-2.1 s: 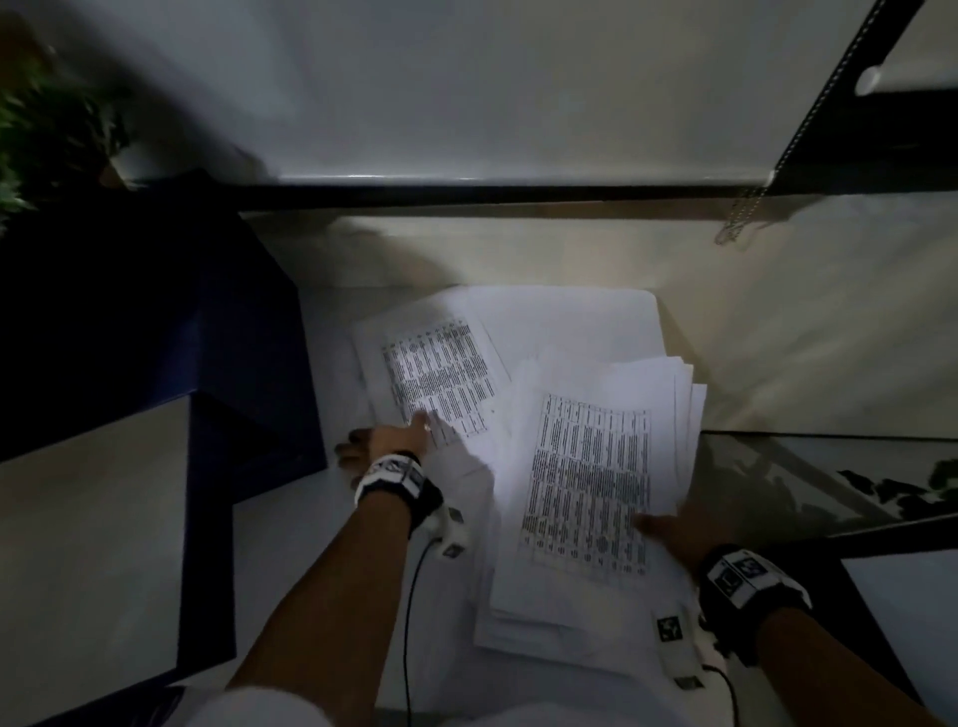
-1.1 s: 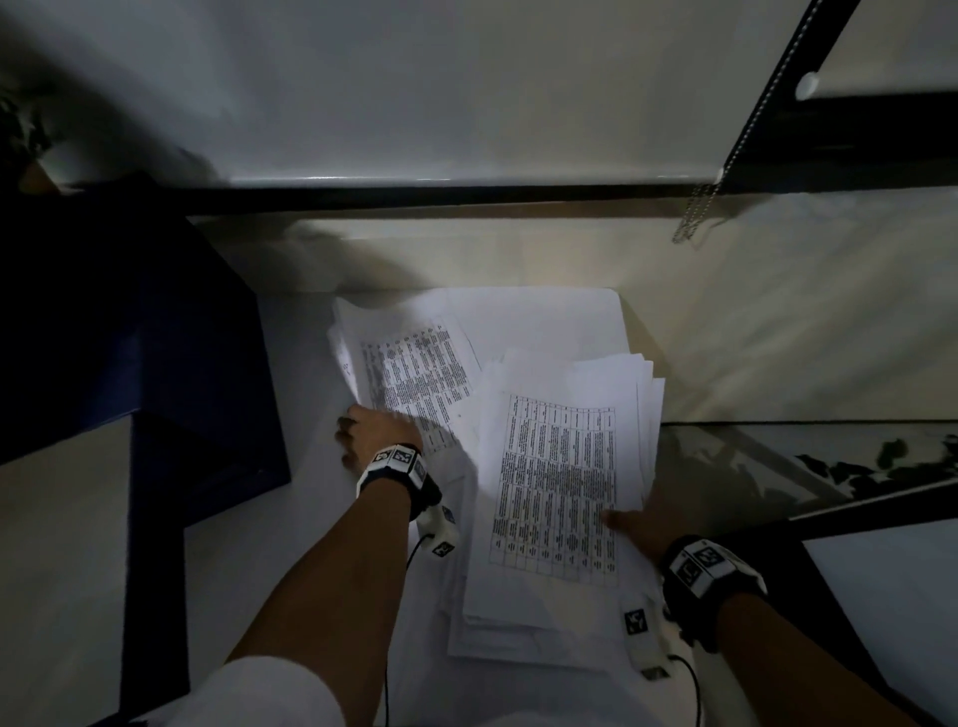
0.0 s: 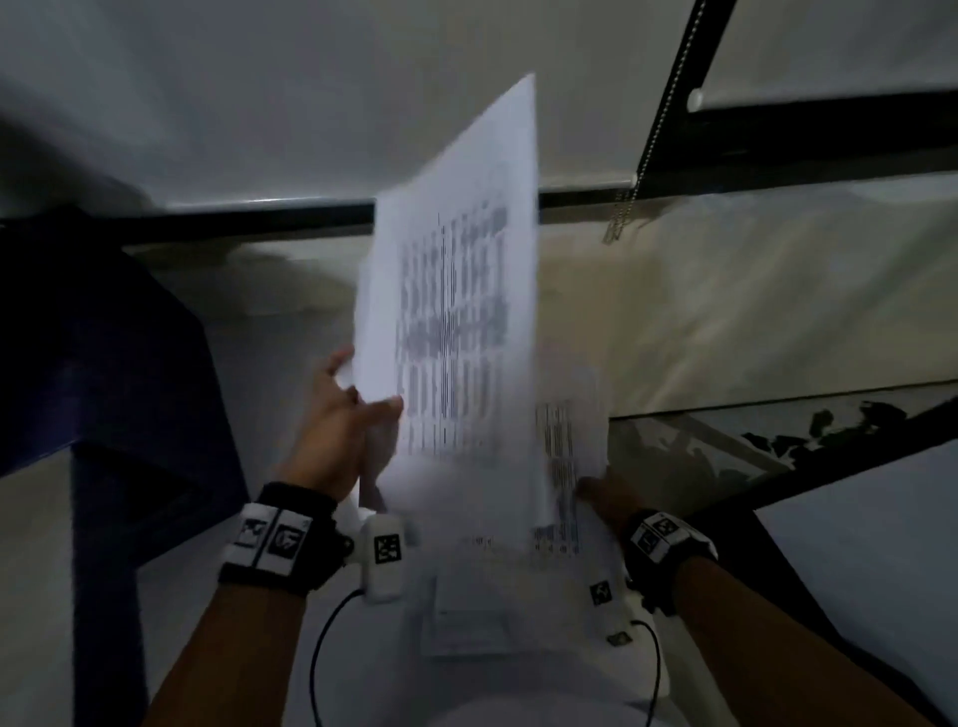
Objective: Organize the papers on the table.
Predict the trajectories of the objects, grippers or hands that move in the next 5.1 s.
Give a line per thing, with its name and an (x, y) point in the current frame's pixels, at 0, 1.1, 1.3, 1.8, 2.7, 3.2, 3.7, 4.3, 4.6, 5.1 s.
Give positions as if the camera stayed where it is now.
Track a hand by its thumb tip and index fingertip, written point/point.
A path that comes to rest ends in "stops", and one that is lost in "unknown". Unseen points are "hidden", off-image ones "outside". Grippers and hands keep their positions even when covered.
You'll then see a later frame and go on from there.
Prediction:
thick stack of printed papers: (563, 480) (513, 482) (492, 417) (472, 368) (468, 378) (468, 377) (453, 375) (465, 375) (466, 382) (470, 381)
left hand: (393, 404)/(353, 348) (448, 490)/(398, 451) (419, 407)/(385, 403) (387, 393)/(371, 361) (377, 368)/(340, 335) (334, 303)/(333, 306) (342, 308)/(335, 320) (340, 297)/(342, 319) (335, 298)/(339, 323) (327, 300)/(343, 311)
right hand: (576, 488)/(580, 474) (550, 491)/(561, 456) (542, 437)/(549, 404) (533, 378)/(565, 347) (536, 367)/(581, 317) (572, 287)/(578, 297) (520, 300)/(533, 263) (539, 296)/(565, 294) (561, 278)/(570, 297) (603, 275)/(584, 300)

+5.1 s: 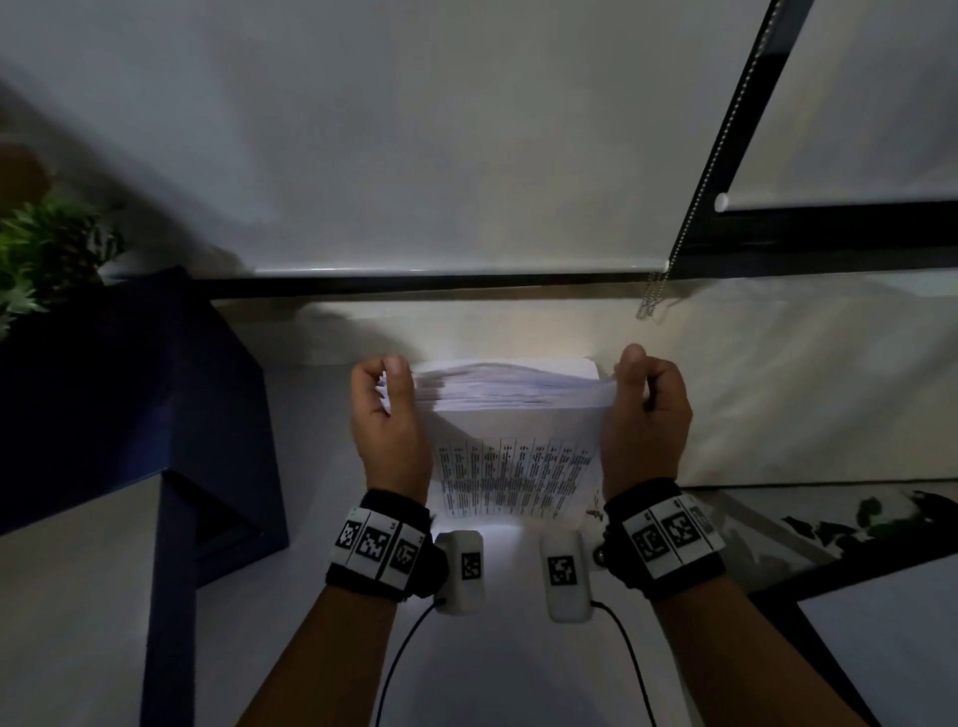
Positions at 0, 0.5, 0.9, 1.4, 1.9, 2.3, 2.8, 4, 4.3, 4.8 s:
thick stack of printed papers: (513, 439) (512, 440) (500, 428) (497, 427) (505, 433) (498, 443) (502, 445) (500, 440) (488, 462) (491, 579)
left hand: (397, 361)/(407, 370) (443, 411)/(428, 403) (430, 395)/(410, 373) (425, 400)/(402, 383) (426, 404)/(425, 385) (423, 420)/(412, 381) (428, 418)/(423, 394) (432, 437)/(424, 413) (422, 440)/(419, 413) (426, 535)/(420, 532)
right hand: (636, 353)/(619, 373) (630, 339)/(606, 370) (572, 411)/(593, 379) (595, 431)/(599, 389) (618, 439)/(603, 396) (603, 457)/(605, 419) (562, 447)/(605, 380) (605, 432)/(603, 418) (592, 427)/(591, 432) (571, 536)/(580, 538)

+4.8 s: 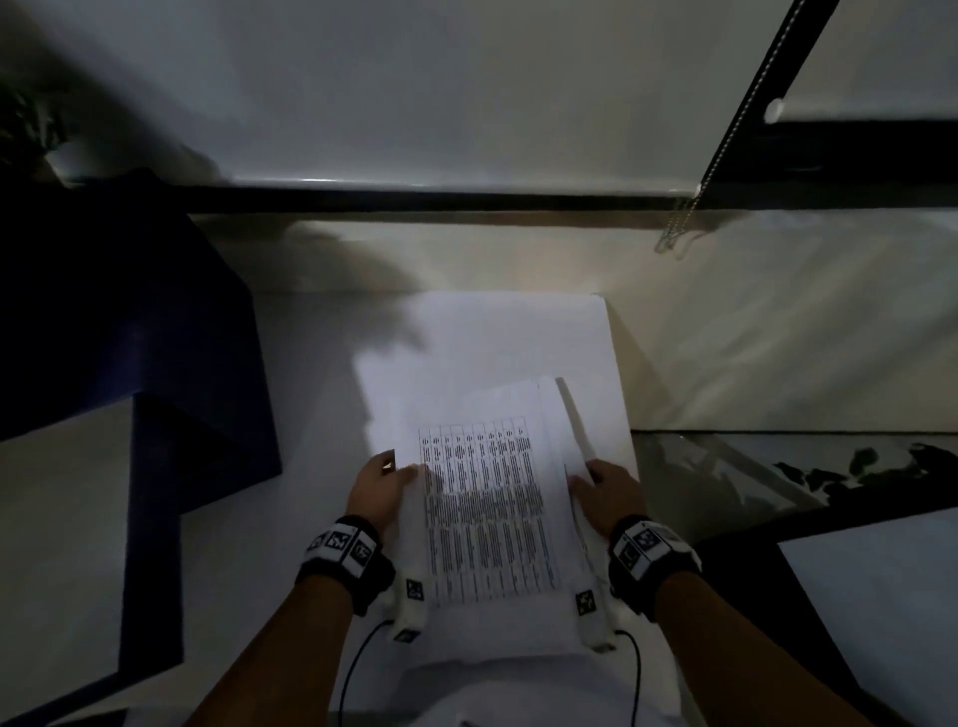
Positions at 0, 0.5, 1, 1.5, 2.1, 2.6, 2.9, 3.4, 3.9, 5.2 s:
thick stack of printed papers: (485, 513) (480, 526) (489, 519) (501, 518) (498, 516) (501, 512) (501, 513) (503, 511) (496, 514) (543, 456)
left hand: (421, 468)/(415, 465) (421, 483)/(403, 450) (433, 470)/(399, 464) (443, 480)/(418, 469) (437, 489)/(412, 484) (431, 487)/(414, 484) (425, 486)/(426, 499) (438, 492)/(424, 494) (437, 492)/(414, 489) (484, 433)/(472, 424)
right hand: (568, 475)/(576, 477) (574, 494)/(559, 501) (564, 475)/(583, 450) (575, 487)/(566, 483) (540, 489)/(566, 489) (561, 484)/(577, 473) (564, 490)/(582, 461) (557, 490)/(582, 464) (544, 497)/(565, 478) (589, 447)/(593, 410)

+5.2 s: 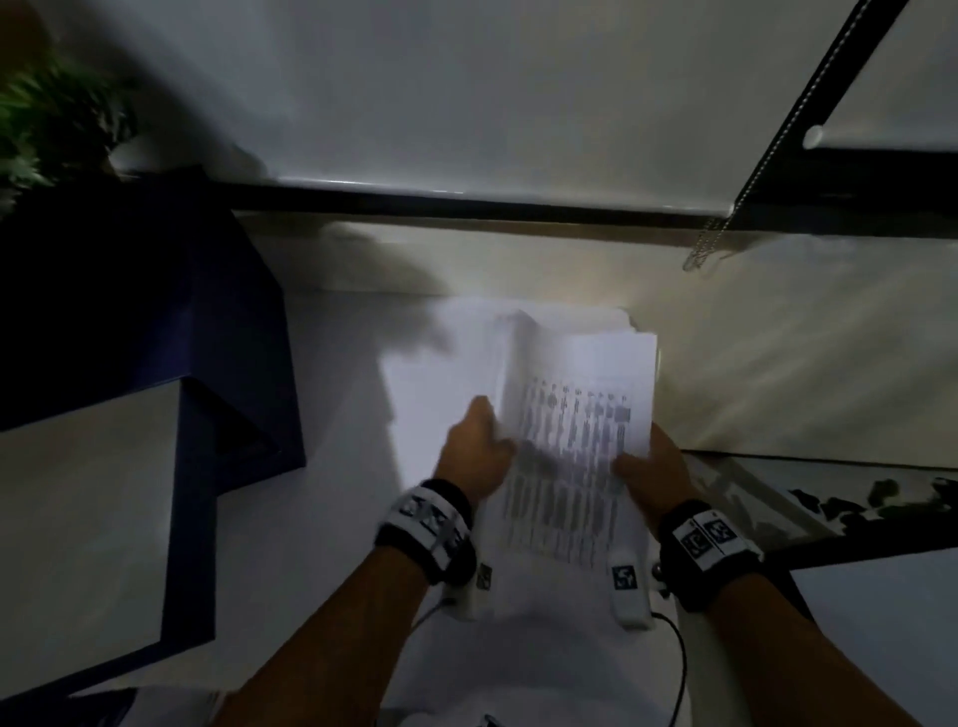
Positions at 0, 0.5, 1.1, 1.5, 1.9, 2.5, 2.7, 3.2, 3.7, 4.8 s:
thick stack of printed papers: (566, 465) (651, 466) (544, 358) (561, 371) (559, 366) (568, 361) (563, 362) stops
left hand: (509, 438)/(497, 429) (605, 459)/(609, 438) (461, 364)/(457, 320) (495, 323)/(467, 289) (472, 277)/(460, 277) (467, 271)/(462, 276) (469, 272)/(463, 278) (453, 263)/(460, 279) (451, 256)/(462, 277) (494, 323)/(459, 278)
right hand: (611, 458)/(616, 423) (657, 474)/(663, 451) (612, 375)/(636, 340) (623, 369)/(671, 328) (657, 299)/(659, 297) (686, 297)/(699, 295) (677, 298)/(682, 300) (673, 314)/(669, 308) (664, 325)/(677, 311) (663, 323)/(685, 300)

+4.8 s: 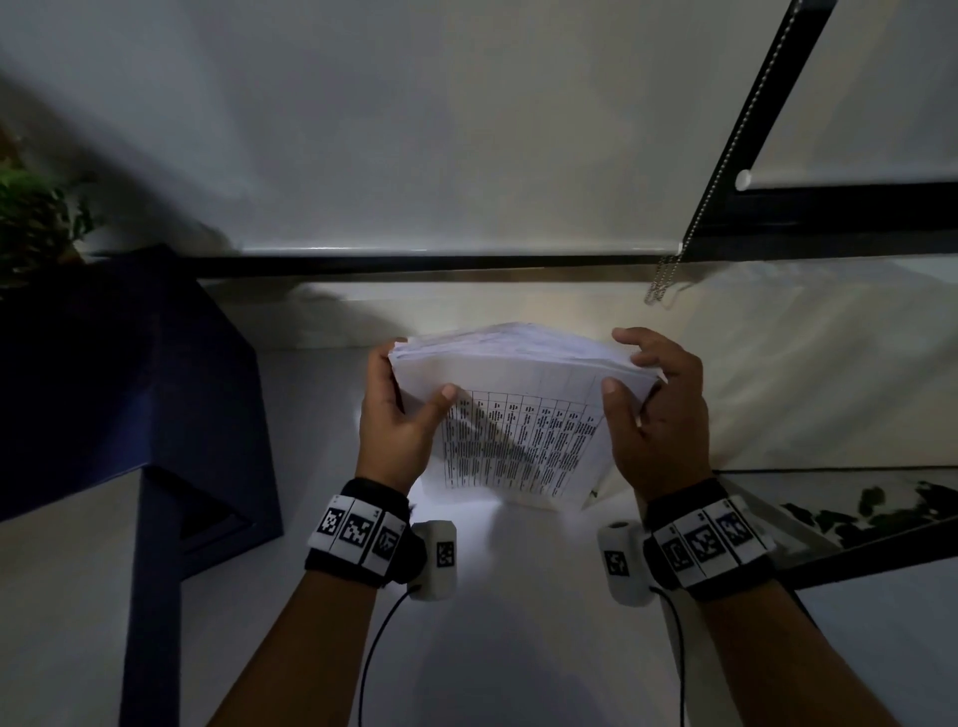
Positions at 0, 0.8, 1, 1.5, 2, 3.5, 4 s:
thick stack of printed papers: (518, 417) (501, 424) (484, 435) (503, 489) (510, 500) (505, 502) (530, 560)
left hand: (454, 386)/(417, 344) (431, 399)/(413, 376) (416, 424)/(390, 398) (444, 488)/(430, 471) (454, 495)/(444, 480) (438, 456)/(407, 427) (479, 526)/(466, 528)
right hand: (616, 374)/(633, 352) (569, 411)/(582, 381) (549, 394)/(548, 368) (519, 467)/(494, 452) (535, 468)/(527, 465) (532, 454)/(524, 426) (582, 525)/(595, 509)

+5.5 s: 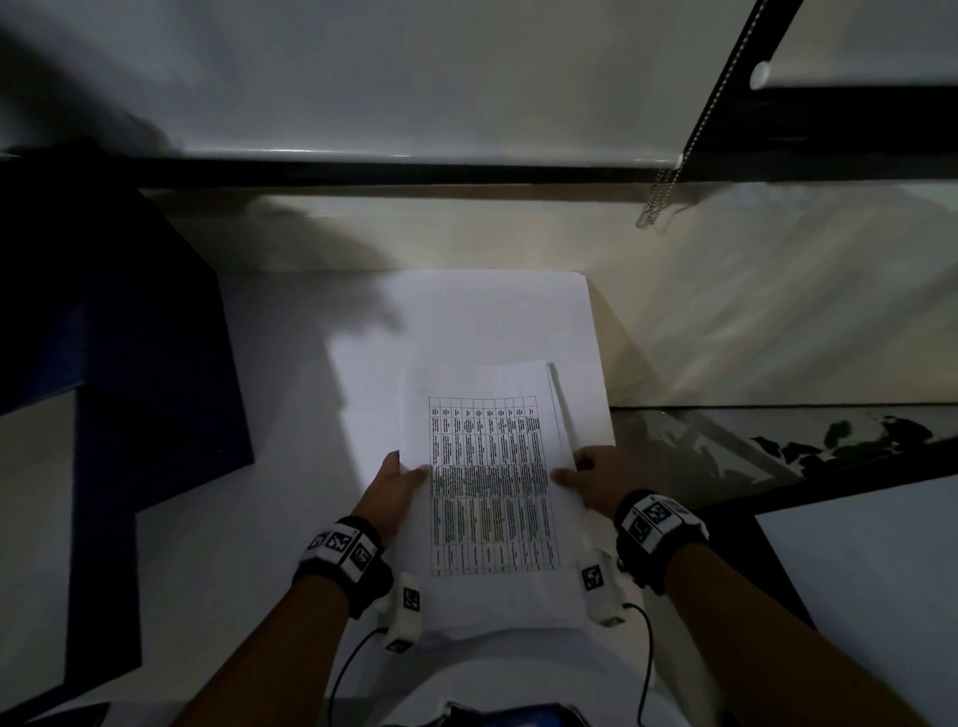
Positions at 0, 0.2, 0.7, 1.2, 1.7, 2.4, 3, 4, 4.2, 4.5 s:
thick stack of printed papers: (489, 492) (492, 489) (497, 495) (501, 496) (499, 497) (520, 347) (514, 352) (515, 351) (510, 347) (507, 342)
left hand: (428, 464)/(413, 477) (427, 465)/(408, 477) (418, 473)/(414, 459) (426, 463)/(413, 459) (451, 482)/(417, 453) (447, 385)/(434, 350) (434, 388)/(411, 328) (411, 277)/(402, 288) (402, 274)/(399, 288) (393, 267)/(395, 284)
right hand: (548, 471)/(569, 482) (551, 468)/(555, 471) (558, 470)/(560, 475) (562, 474)/(557, 471) (563, 467)/(569, 450) (584, 389)/(597, 348) (583, 391)/(609, 350) (635, 284)/(630, 287) (641, 276)/(627, 281) (621, 298)/(624, 284)

